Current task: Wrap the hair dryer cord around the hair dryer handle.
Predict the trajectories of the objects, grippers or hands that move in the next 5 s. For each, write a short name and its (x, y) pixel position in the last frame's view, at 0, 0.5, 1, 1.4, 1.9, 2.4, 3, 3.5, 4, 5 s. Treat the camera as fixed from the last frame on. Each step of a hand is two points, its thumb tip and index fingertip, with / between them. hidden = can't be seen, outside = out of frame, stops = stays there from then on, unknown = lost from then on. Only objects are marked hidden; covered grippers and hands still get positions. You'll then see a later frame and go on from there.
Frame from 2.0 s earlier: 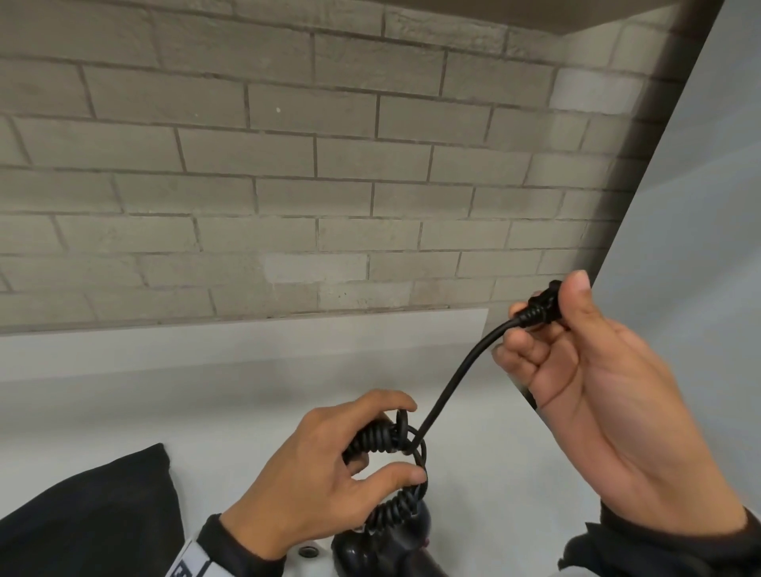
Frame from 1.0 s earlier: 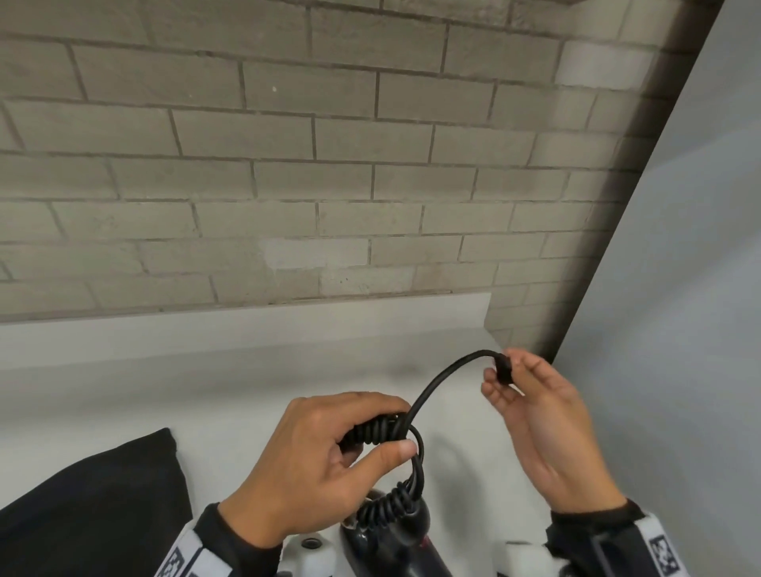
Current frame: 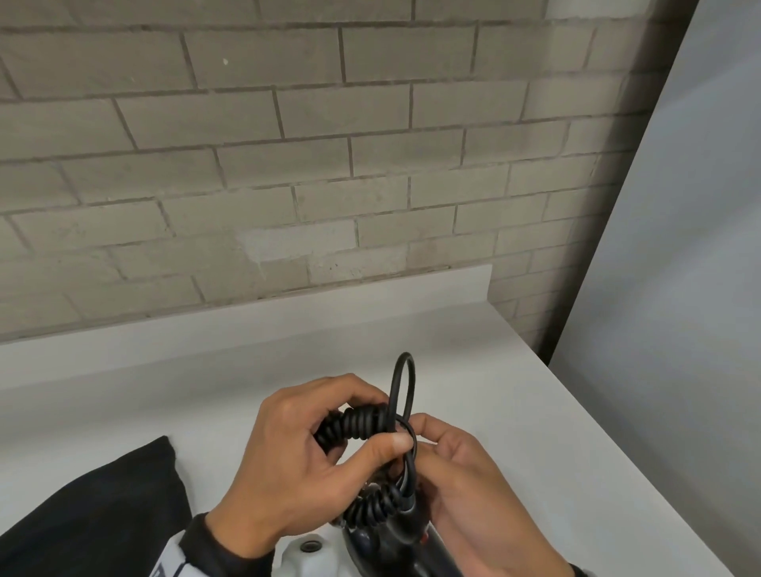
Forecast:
black hair dryer: (390, 538) (378, 527) (376, 534) (377, 531) (371, 534) (363, 525) (368, 525) (370, 528) (369, 536) (403, 515)
black power cord with plug: (388, 428) (382, 421) (381, 419) (382, 412) (382, 417) (380, 415) (382, 423) (385, 422) (384, 432) (429, 441)
left hand: (412, 439)/(390, 421) (410, 425)/(382, 411) (419, 421)/(385, 410) (420, 416)/(388, 406) (415, 422)/(390, 405) (408, 428)/(381, 410) (402, 442)/(400, 373) (412, 447)/(401, 393) (382, 451)/(408, 408) (395, 426)/(436, 419)
right hand: (378, 462)/(378, 445) (417, 535)/(399, 405) (396, 464)/(397, 419) (399, 458)/(403, 435) (382, 473)/(398, 464) (395, 471)/(412, 448) (448, 376)/(459, 374) (502, 293)/(476, 310) (431, 397)/(410, 400) (443, 418)/(410, 430)

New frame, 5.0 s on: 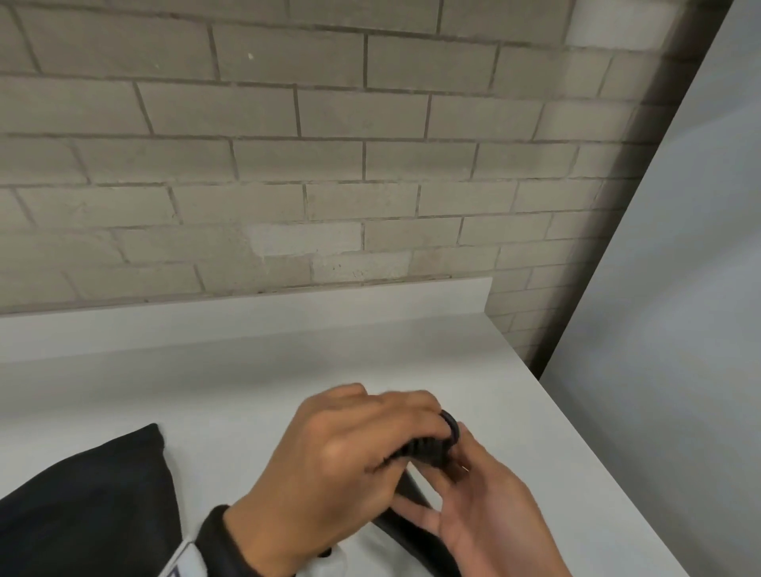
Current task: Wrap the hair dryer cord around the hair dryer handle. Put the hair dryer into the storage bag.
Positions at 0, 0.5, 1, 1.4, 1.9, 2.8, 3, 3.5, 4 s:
black hair dryer: (402, 519) (411, 430) (416, 373) (438, 376) (479, 387) (440, 442) (434, 440) (452, 438) (441, 463)
black power cord with plug: (428, 447) (407, 479) (388, 508) (377, 519) (379, 516) (367, 545) (364, 544) (398, 569) outside
black drawstring storage bag: (93, 514) (93, 514) (93, 514) (93, 514) (93, 514) (93, 514) (93, 514) (93, 514) outside

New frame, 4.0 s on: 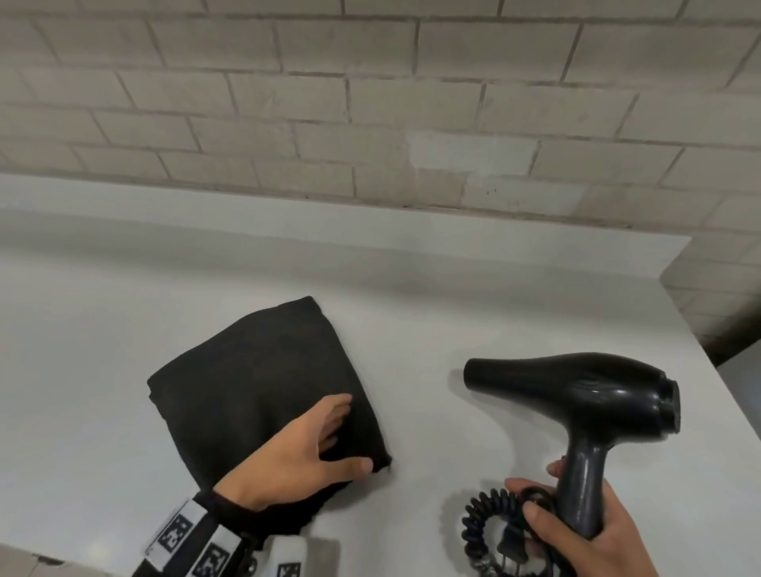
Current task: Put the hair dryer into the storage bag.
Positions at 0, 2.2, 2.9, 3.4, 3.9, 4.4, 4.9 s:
black hair dryer: (591, 422) (527, 516) (523, 492) (506, 494) (504, 484) hidden hidden
black power cord with plug: (505, 531) (492, 532) (473, 472) (476, 481) (473, 466) hidden hidden
black drawstring storage bag: (264, 404) (535, 392) (524, 389) (528, 397) (518, 390) (554, 402) (524, 416)
left hand: (375, 466)/(357, 396) (514, 466)/(541, 463) (444, 442)/(445, 441) (432, 485)/(432, 465) (430, 445)/(430, 427) (450, 472)/(460, 468) (455, 499)/(450, 471)
right hand: (521, 510)/(541, 471) (526, 500)/(504, 457) (474, 475)/(470, 441) (479, 457)/(486, 433) (478, 448)/(480, 428) (486, 443)/(482, 432) (494, 471)/(492, 465)

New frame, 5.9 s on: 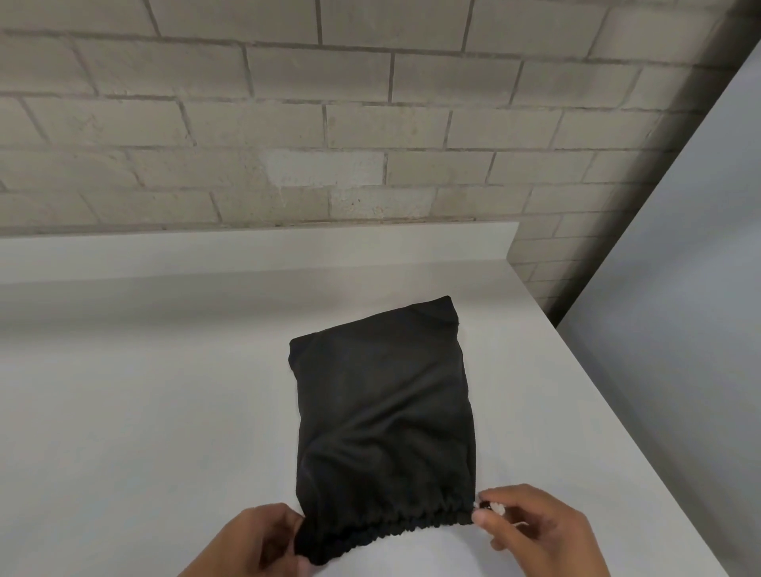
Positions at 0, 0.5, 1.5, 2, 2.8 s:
black drawstring storage bag: (383, 428) (376, 429) (375, 418) (311, 384) (225, 310)
left hand: (310, 566)/(309, 548) (208, 558)/(218, 552) (366, 463)/(332, 438) (299, 414)/(295, 386) (212, 326)/(199, 311)
right hand: (472, 531)/(477, 521) (547, 556)/(555, 563) (382, 435)/(398, 418) (305, 399)/(310, 378) (224, 316)/(245, 309)

